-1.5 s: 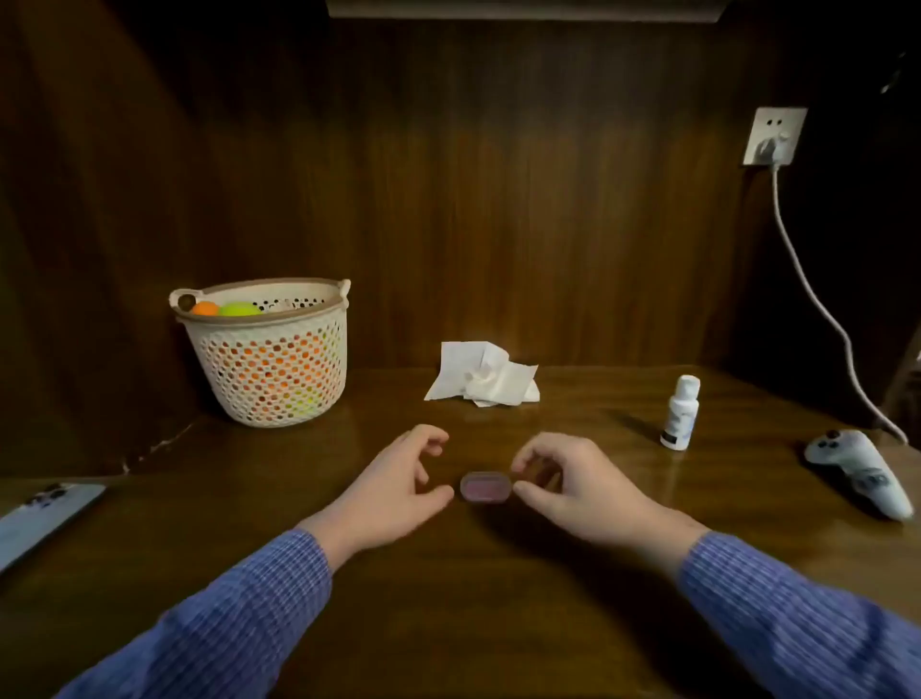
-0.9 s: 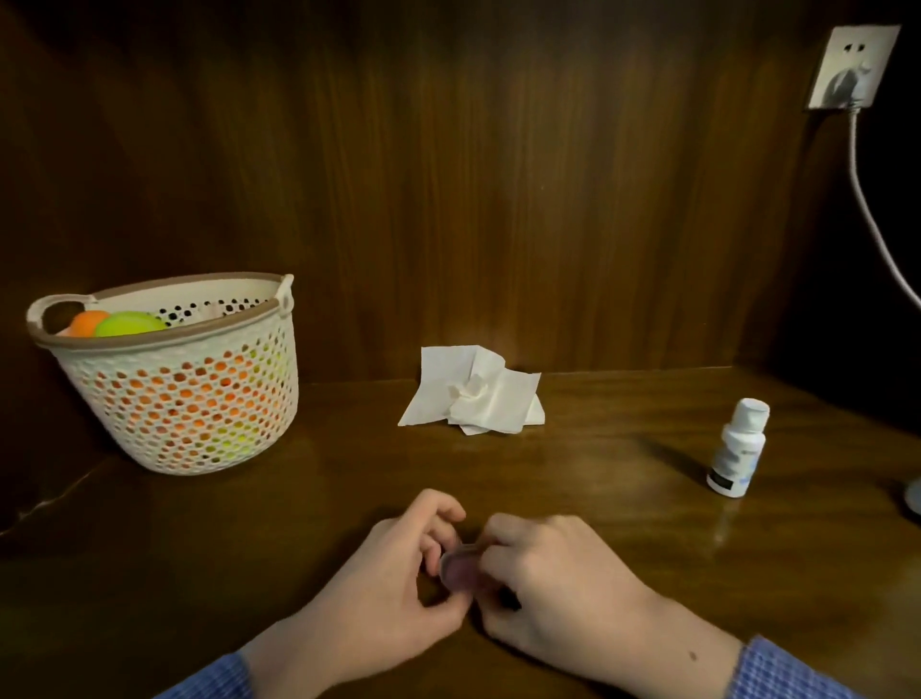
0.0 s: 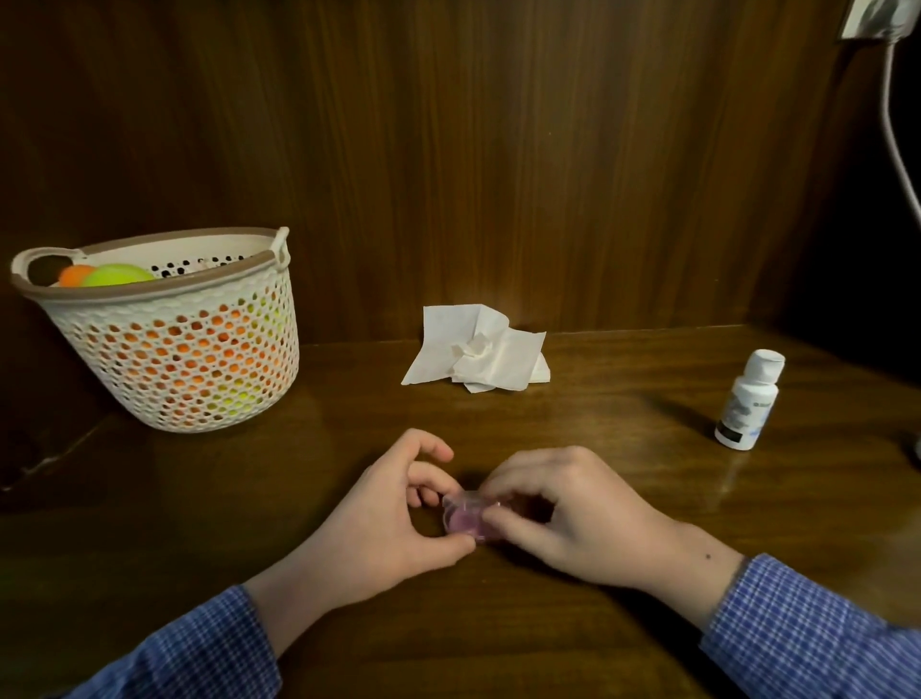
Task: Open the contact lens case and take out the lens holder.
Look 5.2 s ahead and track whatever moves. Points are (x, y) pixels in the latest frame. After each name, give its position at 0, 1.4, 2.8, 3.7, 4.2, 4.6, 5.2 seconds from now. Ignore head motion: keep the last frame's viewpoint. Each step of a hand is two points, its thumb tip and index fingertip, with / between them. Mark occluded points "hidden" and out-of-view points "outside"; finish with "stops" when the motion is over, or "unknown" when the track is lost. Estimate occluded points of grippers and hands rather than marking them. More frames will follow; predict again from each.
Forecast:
clear hinged contact lens case: (473, 515) (481, 497) (474, 505) stops
translucent two-well lens holder: (475, 520) (481, 520) (514, 590) (514, 590) (514, 588) (500, 566) (499, 562)
pink round screw cap: hidden (497, 518) (523, 571) (523, 571) (521, 571) (517, 558) (515, 558)
pink round screw cap: (460, 520) (466, 518) (505, 602) (505, 602) (504, 601) (481, 569) (488, 561)
left hand: (479, 544)/(463, 455) (483, 541)/(464, 453) (468, 524)/(471, 480) (464, 510)/(473, 498) (479, 536)/(479, 528) (517, 588)/(513, 575) (493, 574)/(505, 556)
right hand: (479, 511)/(465, 497) (488, 525)/(490, 517) (503, 494)/(498, 478) (491, 513)/(486, 504) (522, 574)/(510, 558) (504, 581)/(510, 558) (486, 581)/(513, 563)

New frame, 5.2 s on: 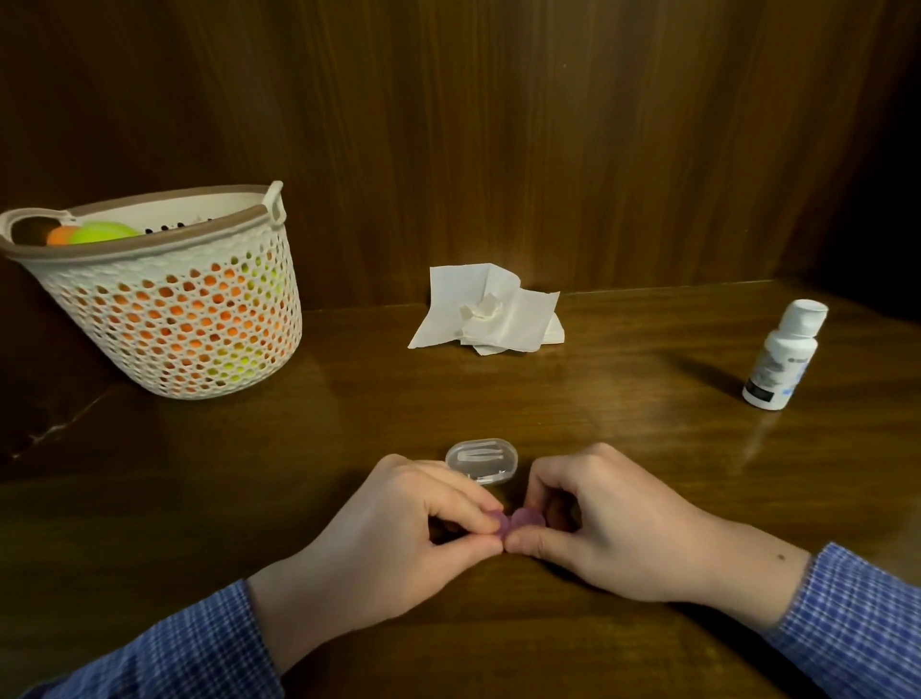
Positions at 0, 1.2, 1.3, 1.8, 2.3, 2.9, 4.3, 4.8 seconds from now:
translucent two-well lens holder: (509, 526) (501, 531) (501, 531) (504, 532) (507, 495) (503, 511) (494, 515) (498, 496)
pink round screw cap: (527, 522) (517, 526) (518, 526) (519, 527) (525, 490) (521, 508) (511, 514) (516, 493)
pink round screw cap: (498, 525) (491, 529) (492, 529) (492, 531) (496, 491) (490, 499) (480, 506) (487, 490)
left hand: (504, 538)/(516, 520) (490, 542)/(505, 527) (492, 544)/(505, 528) (494, 538)/(505, 529) (486, 489)/(491, 467) (505, 468)/(490, 527) (497, 464)/(480, 527) (485, 454)/(486, 514)
right hand: (496, 545)/(525, 527) (487, 549)/(503, 531) (488, 551)/(508, 535) (496, 546)/(522, 529) (503, 509)/(506, 494) (484, 515)/(548, 541) (464, 520)/(530, 542) (494, 508)/(502, 498)

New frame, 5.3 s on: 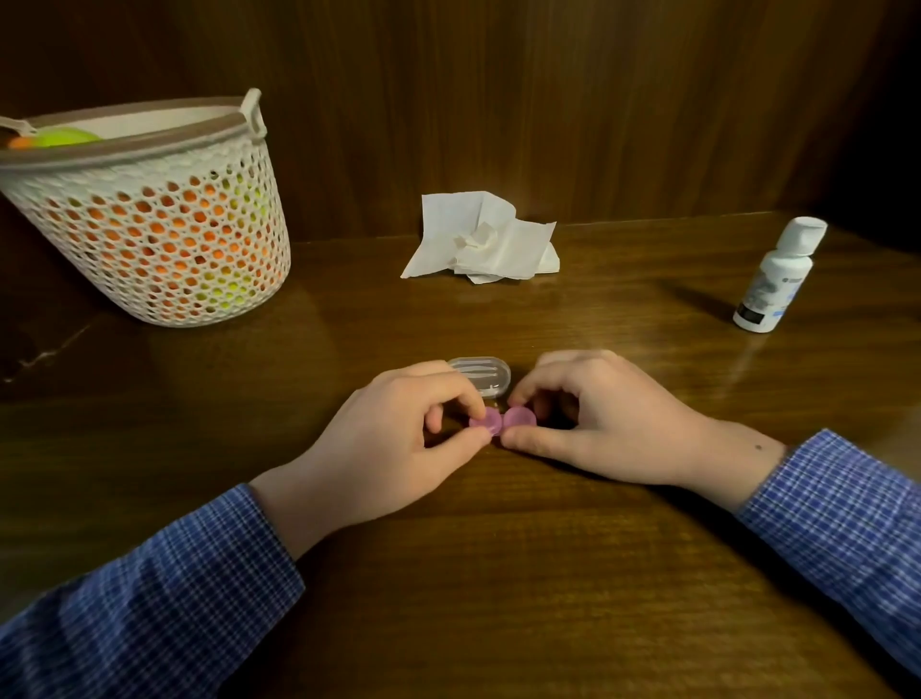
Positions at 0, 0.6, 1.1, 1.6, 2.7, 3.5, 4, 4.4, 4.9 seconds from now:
left hand: (495, 431)/(495, 419) (494, 446)/(500, 440) (493, 444)/(497, 441) (494, 446)/(496, 443) stops
right hand: (498, 435)/(498, 411) (498, 449)/(495, 430) (502, 447)/(488, 385) (504, 453)/(488, 386) (511, 449)/(494, 384) (514, 454)/(491, 394) (516, 449)/(493, 391) (505, 452)/(495, 393) (503, 457)/(492, 395)

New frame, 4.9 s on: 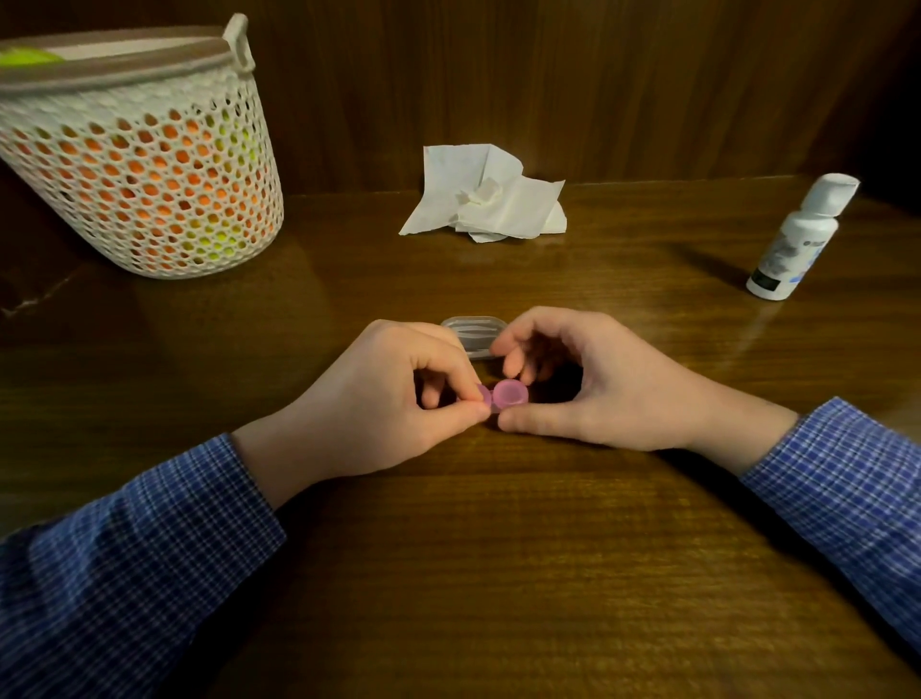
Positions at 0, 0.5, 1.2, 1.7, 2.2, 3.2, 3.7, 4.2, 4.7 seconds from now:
pink round screw cap: (509, 393) (510, 395) (510, 394) (513, 381) (542, 349) hidden hidden hidden hidden
pink round screw cap: (485, 396) (484, 396) (486, 396) (485, 396) (486, 397) (479, 407) (501, 415) (510, 401) (514, 397)
left hand: (488, 412)/(491, 405) (487, 410)/(490, 406) (489, 414)/(490, 409) (488, 412)/(488, 407) (488, 412)/(488, 407) (457, 407)/(492, 340) (481, 412)/(486, 344) (493, 409)/(495, 329) (491, 414)/(493, 384)
right hand: (497, 417)/(488, 354) (499, 415)/(487, 349) (503, 407)/(489, 355) (514, 390)/(496, 342) (539, 359)/(534, 324) (512, 409)/(507, 343) (501, 403)/(499, 338) (495, 421)/(481, 356) (499, 419)/(485, 357)

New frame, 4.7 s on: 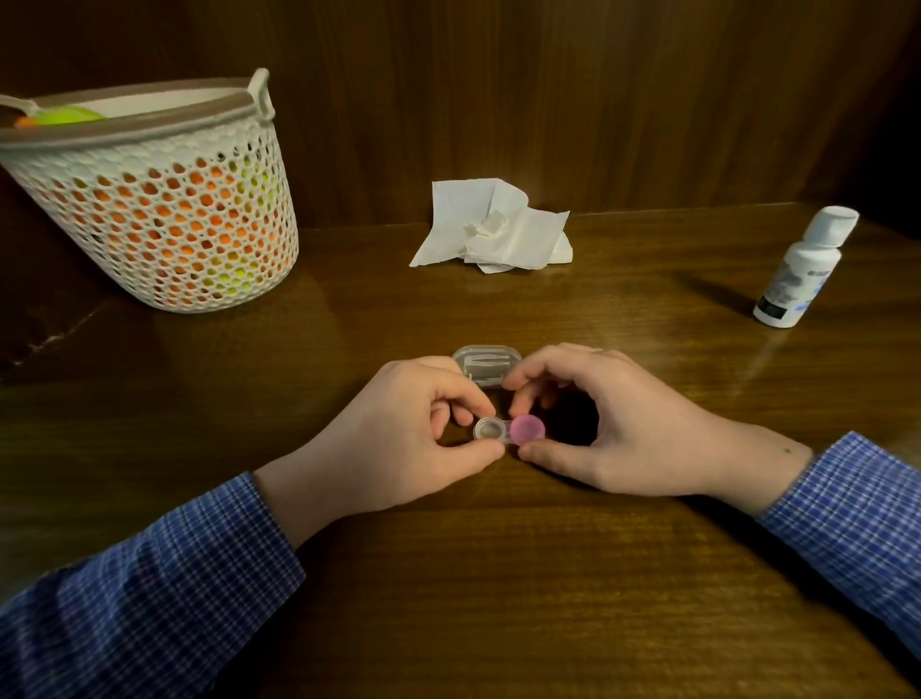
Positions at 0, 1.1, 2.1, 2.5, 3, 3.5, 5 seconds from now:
right hand: (513, 452)/(497, 389) (508, 453)/(526, 439) (510, 450)/(501, 402) (517, 444)/(497, 386) (509, 452)/(495, 388) stops

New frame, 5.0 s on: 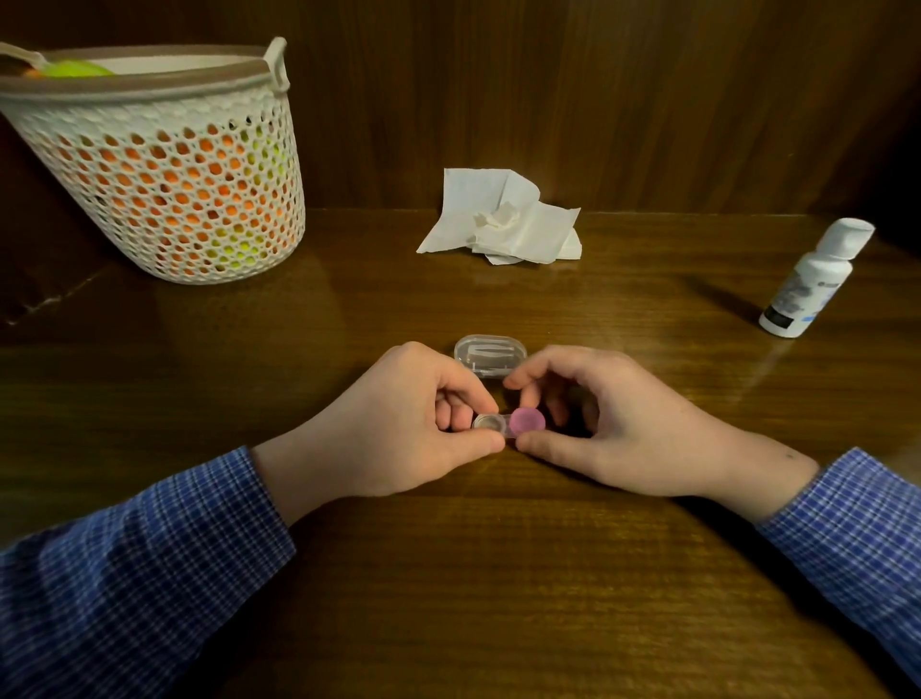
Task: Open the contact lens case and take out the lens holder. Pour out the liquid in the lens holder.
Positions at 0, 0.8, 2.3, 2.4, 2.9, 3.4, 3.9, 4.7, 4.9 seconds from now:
translucent two-well lens holder: (508, 425) (508, 425) (510, 425) (511, 426) (511, 425) (513, 427) (514, 430) (509, 418) (425, 436)
pink round screw cap: (527, 422) (527, 421) (603, 351) (600, 358) (585, 368) (579, 369) (580, 368) hidden hidden
left hand: (500, 441)/(509, 422) (499, 443)/(507, 420) (500, 441)/(509, 422) (501, 442)/(510, 422) (505, 442)/(510, 422) (506, 445)/(510, 422) (507, 448)/(511, 428) (506, 438)/(511, 414) (418, 479)/(424, 413)
right hand: (513, 441)/(498, 385) (512, 441)/(497, 375) (592, 368)/(592, 343) (592, 372)/(592, 353) (577, 380)/(577, 340) (576, 381)/(572, 334) (586, 354)/(583, 321) (525, 434)/(512, 361) (447, 456)/(427, 361)

